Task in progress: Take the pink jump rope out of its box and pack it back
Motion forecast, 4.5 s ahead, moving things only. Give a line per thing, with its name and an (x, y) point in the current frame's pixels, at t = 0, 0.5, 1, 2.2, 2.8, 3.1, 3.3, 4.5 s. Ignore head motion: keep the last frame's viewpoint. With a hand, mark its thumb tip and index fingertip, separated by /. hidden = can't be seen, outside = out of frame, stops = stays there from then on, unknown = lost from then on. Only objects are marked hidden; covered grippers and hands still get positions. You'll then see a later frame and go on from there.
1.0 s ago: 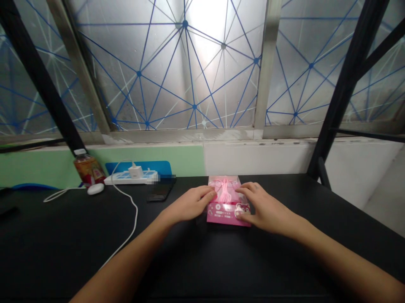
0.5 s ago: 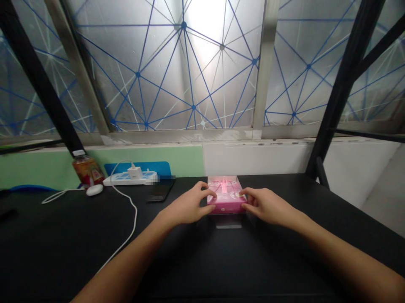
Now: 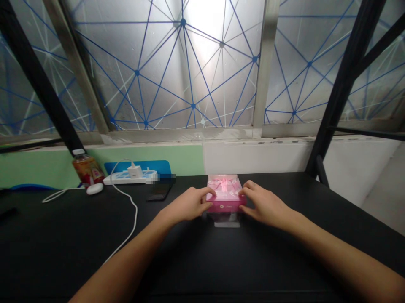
clear plastic box: (225, 192) (225, 192) (225, 192) (227, 193) (227, 190) (227, 184) (228, 178) (225, 181)
pink jump rope: (224, 187) (225, 187) (224, 187) (227, 191) (226, 196) (228, 204) (234, 214) (230, 224)
pink and white cardboard insert with bear print: (225, 199) (225, 199) (225, 200) (228, 202) (227, 207) (229, 222) (234, 235) (235, 240)
left hand: (212, 205)/(216, 199) (213, 204)/(217, 200) (217, 206)/(219, 199) (217, 200)/(223, 199) (218, 202)/(222, 199) (218, 192)/(219, 189) (220, 186)/(219, 184) (216, 213)/(216, 206)
right hand: (243, 207)/(240, 199) (241, 224)/(236, 211) (241, 205)/(233, 199) (242, 203)/(234, 200) (241, 233)/(233, 222) (247, 260)/(238, 268) (261, 288)/(242, 289) (242, 214)/(237, 204)

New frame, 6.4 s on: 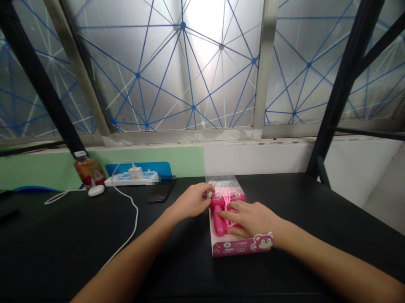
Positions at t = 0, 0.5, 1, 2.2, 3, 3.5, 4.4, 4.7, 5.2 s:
clear plastic box: (225, 186) (225, 185) (226, 188) (225, 194) stops
pink jump rope: (228, 215) (227, 205) (225, 194) stops
pink and white cardboard insert with bear print: (235, 226) (230, 229) (227, 213) (226, 201) (223, 201) (225, 202) stops
left hand: (209, 199)/(216, 195) (207, 199)/(215, 196) (208, 201)/(216, 199) (213, 204)/(217, 201) (211, 207)/(216, 202) (210, 208)/(216, 204) (216, 208)/(221, 202) (213, 208)/(221, 201) (217, 204)/(222, 200)
right hand: (229, 230)/(219, 214) (233, 297)/(225, 260) (229, 249)/(222, 233) (241, 208)/(238, 197) (242, 212)/(237, 210) (241, 213)/(235, 209) (243, 210)/(232, 200) (243, 208)/(233, 200) (241, 203)/(233, 199)

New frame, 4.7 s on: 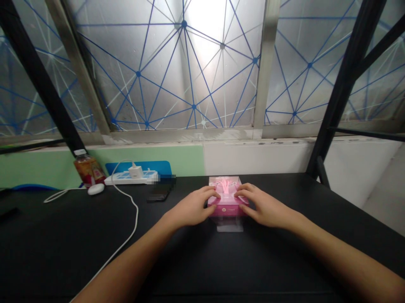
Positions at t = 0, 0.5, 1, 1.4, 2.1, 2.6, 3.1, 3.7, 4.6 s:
clear plastic box: (226, 194) (226, 193) (227, 193) (226, 192) (222, 179) (225, 180) stops
pink jump rope: (226, 190) (226, 189) (227, 190) (226, 195) (226, 213) (232, 225) (232, 225) (231, 225) (229, 220)
pink and white cardboard insert with bear print: (227, 202) (227, 202) (227, 202) (229, 209) (228, 234) (235, 241) (235, 241) (235, 241) (233, 236)
left hand: (214, 206)/(222, 200) (218, 203)/(223, 199) (219, 198)/(223, 200) (218, 199)/(222, 200) (215, 185)/(214, 183) (218, 198)/(217, 195) (219, 212)/(218, 206) (215, 213)/(216, 206) (219, 203)/(219, 197)
right hand: (245, 207)/(234, 198) (242, 202)/(234, 198) (243, 202)/(234, 198) (245, 228)/(232, 195) (250, 282)/(230, 282) (245, 208)/(243, 205) (242, 214)/(242, 207) (239, 212)/(236, 207) (229, 246)/(214, 225)

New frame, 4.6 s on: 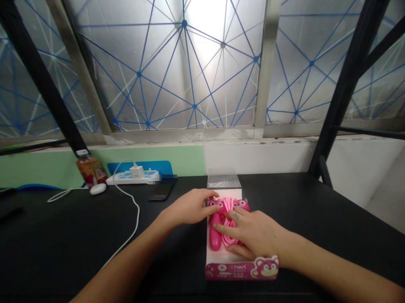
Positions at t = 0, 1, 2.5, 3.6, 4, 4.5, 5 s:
clear plastic box: (224, 180) (224, 188) (226, 192) (223, 193) stops
pink jump rope: (228, 223) (226, 208) (226, 194) (223, 188) stops
pink and white cardboard insert with bear print: (233, 239) (232, 222) (228, 207) (223, 199) stops
left hand: (218, 206)/(219, 198) (209, 203)/(216, 198) (219, 201)/(220, 196) (209, 204)/(214, 197) (210, 205)/(215, 199) (215, 206)/(216, 200) (213, 206)/(219, 200)
right hand: (228, 250)/(214, 227) (225, 224)/(218, 211) (240, 211)/(235, 195) (241, 208)/(234, 205) (237, 219)/(234, 210) (239, 206)/(232, 200) (239, 206)/(232, 203)

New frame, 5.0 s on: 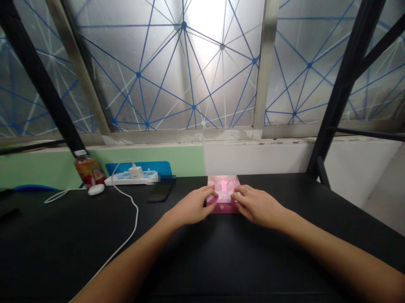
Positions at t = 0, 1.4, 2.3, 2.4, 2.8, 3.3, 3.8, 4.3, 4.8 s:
clear plastic box: (224, 193) (223, 193) (224, 180) stops
pink jump rope: (224, 188) (223, 190) (229, 215) (229, 218) stops
pink and white cardboard insert with bear print: (224, 200) (224, 202) (230, 237) (230, 240) (234, 236) (234, 236) (234, 236) (232, 233) (236, 236)
left hand: (214, 205)/(220, 199) (216, 200)/(219, 200) (216, 188)/(215, 186) (216, 188)/(216, 185) (216, 198)/(215, 194) (217, 209)/(214, 204) (217, 210)/(216, 202) (217, 206)/(216, 199) (212, 194)/(215, 189)
right hand: (239, 205)/(233, 202) (237, 208)/(233, 197) (258, 285)/(233, 289) (262, 293)/(234, 292) (244, 202)/(243, 198) (238, 209)/(238, 204) (239, 210)/(234, 203) (228, 246)/(214, 225) (235, 247)/(220, 230)

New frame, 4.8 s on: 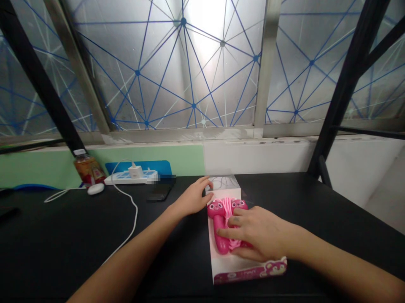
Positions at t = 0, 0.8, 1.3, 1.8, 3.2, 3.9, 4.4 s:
clear plastic box: (223, 182) (227, 188) (227, 189) (225, 190) (224, 194) stops
pink jump rope: (229, 225) (228, 207) (227, 196) (225, 194) (224, 188) stops
pink and white cardboard insert with bear print: (237, 241) (233, 219) (229, 217) (227, 212) (224, 200) stops
left hand: (212, 195)/(214, 190) (209, 202)/(219, 199) (207, 202)/(217, 200) (212, 205)/(214, 202) (211, 205)/(215, 201) (212, 205)/(215, 202) (217, 209)/(218, 202)
right hand: (235, 253)/(219, 235) (229, 236)/(223, 222) (232, 260)/(221, 238) (250, 248)/(230, 237) (245, 207)/(238, 205) (241, 225)/(236, 213) (242, 207)/(235, 202)

